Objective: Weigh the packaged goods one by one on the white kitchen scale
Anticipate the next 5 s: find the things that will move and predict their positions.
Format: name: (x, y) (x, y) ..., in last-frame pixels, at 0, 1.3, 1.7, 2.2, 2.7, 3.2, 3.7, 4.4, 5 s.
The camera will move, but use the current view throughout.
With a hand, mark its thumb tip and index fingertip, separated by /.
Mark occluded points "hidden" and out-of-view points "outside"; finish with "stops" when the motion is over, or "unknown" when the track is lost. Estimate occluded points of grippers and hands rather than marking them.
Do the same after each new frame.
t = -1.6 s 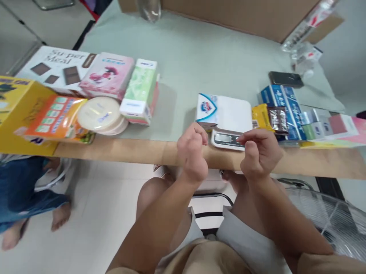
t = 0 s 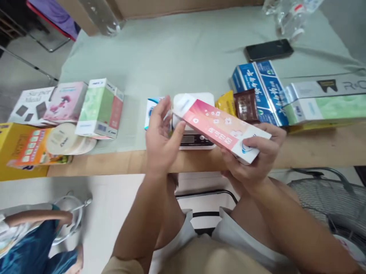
pink toothpaste box: (220, 128) hidden (120, 118) (124, 117) stops
light green toothpaste box: (327, 109) (327, 109) (327, 109) (327, 109) (327, 109) (331, 105) outside (199, 106) (181, 109)
left hand: (184, 125)/(171, 103) (141, 172)/(148, 147) (73, 151)/(78, 167) (77, 154)/(77, 167) (157, 149)/(154, 165) (295, 135)/(295, 125) outside/(323, 94) (187, 140)/(185, 148) (186, 141)/(173, 124)

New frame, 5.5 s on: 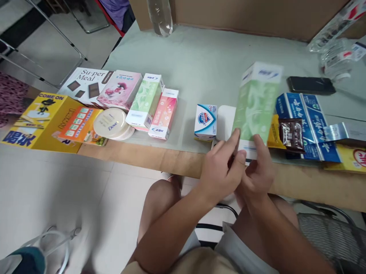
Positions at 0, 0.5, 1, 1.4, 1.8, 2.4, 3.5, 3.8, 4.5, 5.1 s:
light green toothpaste box: (256, 109) (168, 108) (165, 109) (164, 105) stops
silver R&O box: (345, 132) (345, 132) (345, 132) (345, 132) (345, 132) (345, 132) (241, 127) (245, 125) (184, 115) (183, 122)
left hand: (244, 150)/(242, 129) (143, 141)/(141, 156) (134, 140)/(137, 147) (132, 140)/(137, 147) (164, 138)/(167, 165) outside (250, 156)/(237, 134) (238, 155)/(242, 136) (136, 148)/(136, 158) (150, 138)/(150, 144)
right hand: (237, 158)/(259, 136) (161, 136)/(164, 119) (161, 142)/(169, 115) (164, 149)/(168, 124) (267, 159)/(263, 148) outside (254, 148)/(255, 126) (238, 152)/(244, 128) (158, 149)/(173, 125) (172, 145)/(178, 127)

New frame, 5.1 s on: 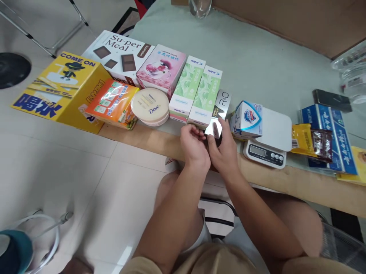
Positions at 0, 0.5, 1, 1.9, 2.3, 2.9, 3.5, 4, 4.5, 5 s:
silver R&O box: (218, 115) (220, 105) stops
yellow cream puff box: (356, 165) (356, 165) (356, 165) outside outside (292, 129) (360, 94) (207, 74) (198, 68) (198, 68)
left hand: (189, 126)/(193, 132) (192, 123)/(193, 136) (349, 181)/(290, 188) outside unknown
right hand: (209, 136)/(215, 119) (214, 138)/(213, 119) (352, 169)/(347, 164) outside (365, 171)/outside (290, 153)/(313, 135) (299, 146)/outside (199, 101)/(212, 78) unknown

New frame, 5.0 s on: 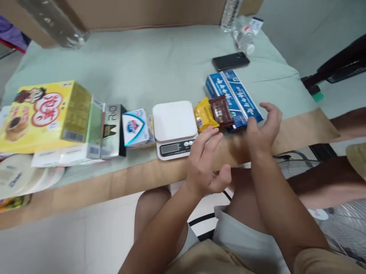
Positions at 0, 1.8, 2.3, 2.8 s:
blue toothpaste box: (242, 96) (288, 112) (207, 96) (168, 122)
white kitchen scale: (176, 129) (192, 121) (200, 119) (200, 119)
white and blue Safeguard soap box: (137, 127) (137, 127) (137, 127) (128, 130)
left hand: (230, 169)/(227, 136) (206, 159)/(197, 135) (185, 155)/(170, 130) (165, 136)/(153, 123)
right hand: (249, 119)/(256, 106) (296, 132)/(297, 115) (219, 154)/(244, 123) (179, 150)/(188, 129)

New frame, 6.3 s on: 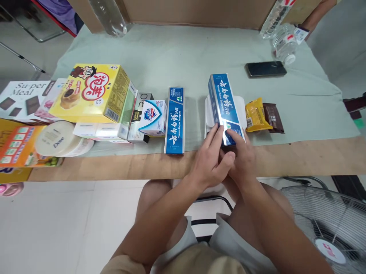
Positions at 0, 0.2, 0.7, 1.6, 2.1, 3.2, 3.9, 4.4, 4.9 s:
blue toothpaste box: (225, 108) (224, 108) (195, 115) stops
brown snack packet: (273, 117) (273, 117) (273, 117) (273, 117) (273, 117) (226, 117) (229, 112) (166, 117) (140, 118)
left hand: (235, 152)/(223, 126) (232, 156)/(223, 126) (186, 170)/(181, 134) (187, 150)/(194, 138) (266, 164)/(273, 149) (244, 164)/(238, 137) (257, 163)/(242, 124) (129, 157)/(130, 148) (104, 151)/(101, 154)
right hand: (220, 147)/(226, 130) (216, 146)/(222, 130) (190, 147)/(192, 134) (202, 153)/(190, 144) (273, 133)/(282, 117) (238, 137)/(234, 122) (228, 135)/(227, 127) (169, 137)/(159, 130) (134, 132)/(129, 122)

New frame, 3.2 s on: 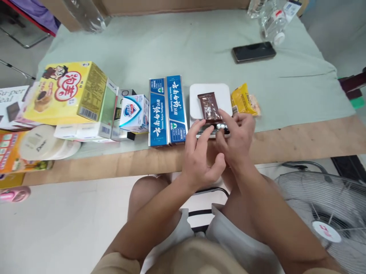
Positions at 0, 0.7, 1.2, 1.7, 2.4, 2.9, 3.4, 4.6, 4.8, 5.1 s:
brown snack packet: (210, 107) (210, 102) (142, 113) (120, 116) (117, 110) stops
yellow snack packet: (242, 100) (242, 100) (242, 100) (242, 100) (242, 100) (243, 99) (259, 90) (215, 102) (213, 99) (181, 109)
left hand: (223, 154)/(215, 127) (231, 152)/(219, 113) (100, 156)/(102, 146) (80, 152)/(77, 155) (196, 153)/(196, 151) (266, 137)/(257, 113) (256, 148)/(250, 120) (237, 131)/(220, 107) (235, 140)/(221, 110) (190, 158)/(176, 119)
right hand: (222, 127)/(217, 112) (210, 126)/(209, 118) (146, 133)/(135, 127) (114, 130)/(108, 121) (232, 121)/(230, 116) (247, 114)/(248, 103) (260, 108)/(261, 111) (217, 119)/(219, 108) (210, 123)/(215, 108) (185, 134)/(178, 120)

